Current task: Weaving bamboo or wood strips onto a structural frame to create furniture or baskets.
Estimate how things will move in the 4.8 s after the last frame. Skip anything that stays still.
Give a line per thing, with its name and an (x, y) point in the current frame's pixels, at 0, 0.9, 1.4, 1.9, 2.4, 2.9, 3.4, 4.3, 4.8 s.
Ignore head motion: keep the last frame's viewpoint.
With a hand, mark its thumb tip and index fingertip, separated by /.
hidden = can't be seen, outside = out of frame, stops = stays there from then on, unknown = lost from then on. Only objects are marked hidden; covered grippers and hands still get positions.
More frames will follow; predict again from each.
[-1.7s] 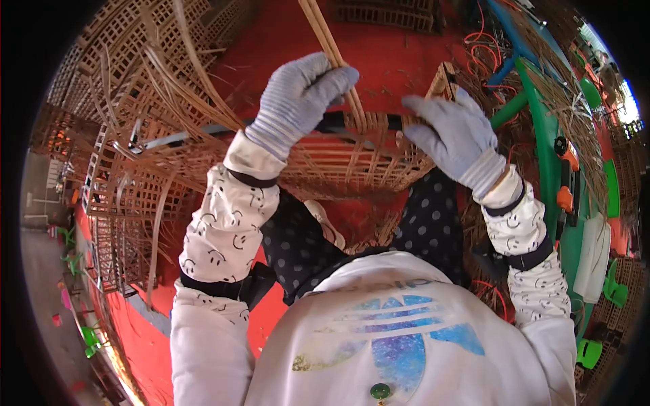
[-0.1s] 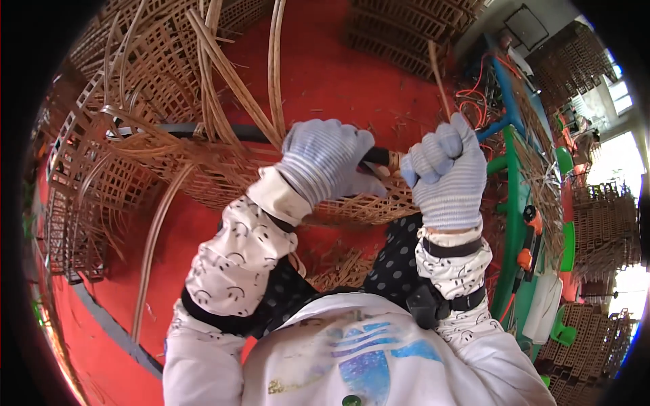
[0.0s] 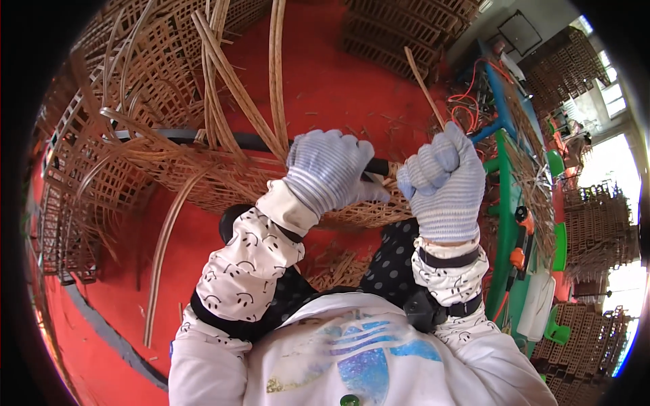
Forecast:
woven wicker panel on black metal frame: (279, 180) (288, 200) (293, 195) (309, 202) (282, 195) (272, 198) (264, 205) (305, 209) (267, 205)
tan wicker strip: (429, 96) (365, 100) (359, 81) (373, 123) (390, 182) (381, 196) stops
left hand: (382, 198)/(351, 164) (371, 204)/(385, 170) (390, 182)/(391, 166) (390, 159)/(384, 164) (370, 222)/(367, 209) (366, 235)/(361, 230) (387, 209)/(381, 208) (397, 141)/(388, 125) (359, 232)/(359, 220)
right hand: (455, 122)/(458, 168) (371, 101)/(382, 121) (353, 99)/(354, 114) (387, 193)/(396, 166) (388, 188)/(385, 176) (388, 192)/(378, 183) (386, 194)/(371, 181) (377, 210)/(385, 186) (380, 203)/(379, 183)

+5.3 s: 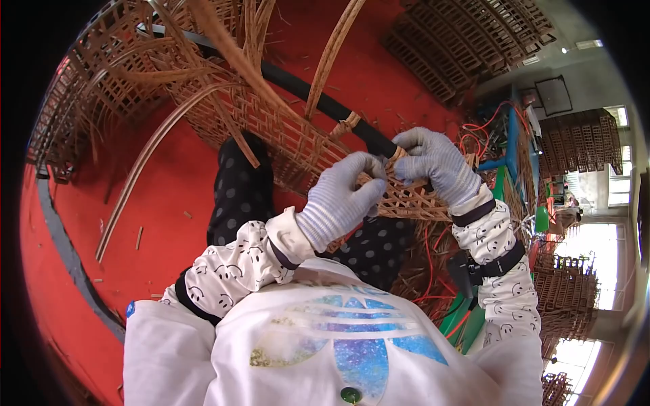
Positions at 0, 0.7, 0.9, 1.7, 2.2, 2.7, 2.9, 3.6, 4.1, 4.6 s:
woven wicker panel on black metal frame: (284, 132) (281, 134) (276, 133) (292, 137) (295, 140) (276, 133) (275, 135) (275, 137) (280, 131) (277, 129)
tan wicker strip: (392, 160) (386, 166) (378, 169) (393, 157) (391, 155) (389, 154) (392, 152) (386, 157) stops
left hand: (385, 185)/(377, 179) (375, 180)/(359, 178) (382, 176)/(363, 174) (397, 173)/(385, 168) (414, 78)/(412, 82) (341, 182)/(354, 166) (334, 187)/(349, 176) (386, 174)/(369, 167) (376, 184)/(367, 175) (361, 151)/(355, 174)
right hand: (395, 166)/(393, 148) (394, 172)/(393, 147) (393, 172)/(393, 146) (384, 170)/(394, 141) (377, 163)/(387, 144) (383, 163)/(393, 144) (386, 157)/(395, 143) (383, 162)/(386, 143) (387, 158)/(387, 142) (385, 164)/(389, 141)

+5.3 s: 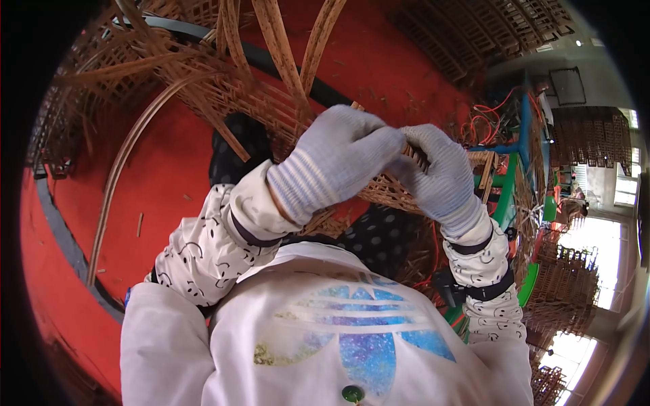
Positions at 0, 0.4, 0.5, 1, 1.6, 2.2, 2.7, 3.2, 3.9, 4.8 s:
woven wicker panel on black metal frame: (279, 117) (297, 114) (304, 116) (322, 131) (322, 137) (384, 134) (436, 158) (430, 157) (445, 194) (459, 207)
orange and black pneumatic staple gun: (508, 253) (508, 253) (508, 253) (508, 253) (508, 253) (508, 253) (508, 253) (498, 255) (499, 250) (532, 293)
tan wicker strip: hidden hidden hidden (375, 152) (379, 137) (453, 125) hidden hidden hidden hidden
left hand: (403, 134)/(391, 153) (394, 134)/(405, 95) (380, 141)/(394, 113) (364, 149)/(367, 138) (381, 135)/(377, 130) (460, 121)/(446, 115) (466, 134)/(454, 131) (456, 134)/(448, 133) (492, 189)/(483, 186) (488, 208)/(481, 202)
right hand: (388, 160)/(398, 140) (381, 143)/(400, 139) (381, 147)/(400, 141) (381, 176)/(396, 155) (380, 165)/(398, 153) (462, 153)/(468, 138) (519, 265)/(524, 262) (495, 258)/(505, 262) (489, 245)/(506, 253) (506, 315)/(512, 298)

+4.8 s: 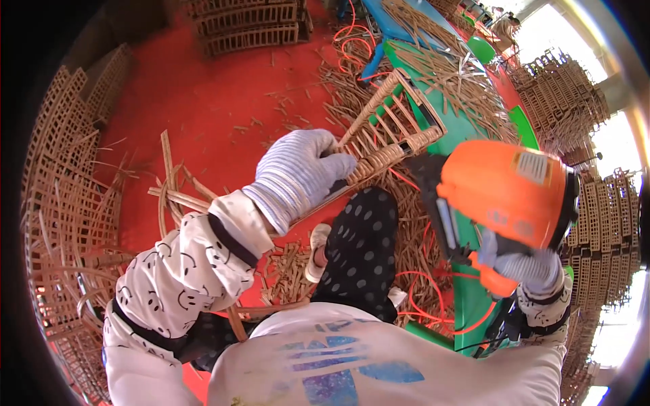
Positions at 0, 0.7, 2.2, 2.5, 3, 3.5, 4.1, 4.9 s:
woven wicker panel on black metal frame: (310, 203) (327, 211) (344, 187) (350, 196) (309, 217) (306, 218) (304, 223) (275, 224)
orange and black pneumatic staple gun: (498, 208) (458, 218) (482, 169) stops
yellow-handled cutters: hidden hidden hidden (493, 271) (521, 238) (397, 165) (391, 168) (418, 185)
left hand: (347, 163)/(335, 165) (361, 177)/(349, 180) (321, 189)/(350, 144) (325, 176)/(349, 136) (326, 166)/(347, 158) (332, 185)/(353, 148) (325, 186)/(352, 160) (288, 196)/(300, 154)
right hand: (494, 247)/(484, 221) (464, 274)/(461, 248) (472, 171)/(481, 166) (497, 238)/(506, 228) (507, 244)/(514, 228) (414, 188)/(396, 130) (398, 195)/(392, 147) (411, 200)/(432, 153)

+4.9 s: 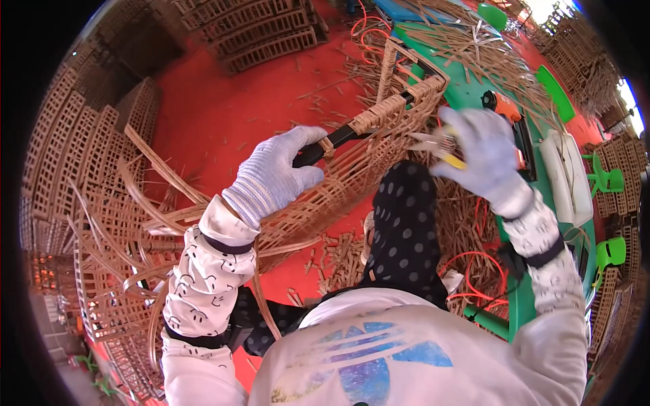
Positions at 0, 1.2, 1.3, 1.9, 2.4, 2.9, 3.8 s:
woven wicker panel on black metal frame: (310, 203) (287, 195) (280, 206) (273, 226) (283, 227) (256, 213) (266, 241)
yellow-handled cutters: (442, 147) (551, 204) (551, 209) (545, 239) stops
tan wicker strip: hidden hidden hidden hidden (319, 59) (300, 81) (325, 76)
left hand: (318, 175)/(325, 136) (282, 139)/(277, 112) (273, 165)/(267, 130) (273, 151)/(265, 133) (296, 176)/(272, 169) (259, 158)/(239, 153) (267, 226)/(233, 192)
right hand: (445, 168)/(452, 115) (538, 199)/(557, 191) (540, 206)/(555, 201) (299, 175)/(304, 151) (329, 147)/(319, 131) (298, 118)/(287, 124) (351, 91)/(335, 116)

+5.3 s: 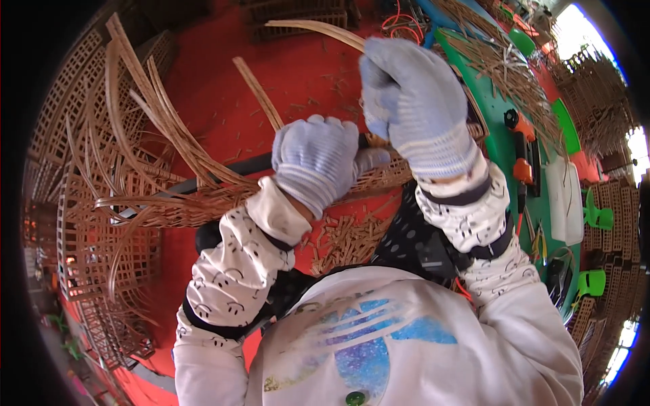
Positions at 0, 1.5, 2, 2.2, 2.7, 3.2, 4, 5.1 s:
woven wicker panel on black metal frame: (274, 193) (322, 136) (312, 133) (318, 121) (342, 80) (282, 170) (276, 198) (299, 198)
tan wicker strip: (340, 36) hidden hidden hidden (307, 12) (351, 34) (379, 57) hidden
left hand: (380, 157)/(339, 139) (323, 65)/(306, 64) (297, 54)/(287, 53) unknown
right hand: (371, 93)/(370, 76) (345, 206)/(334, 204) (342, 215)/(336, 217) (334, 218)/(337, 222) (320, 178)/(317, 187) (359, 115)/(353, 104) (436, 75)/(445, 140) (342, 105)/(351, 96)

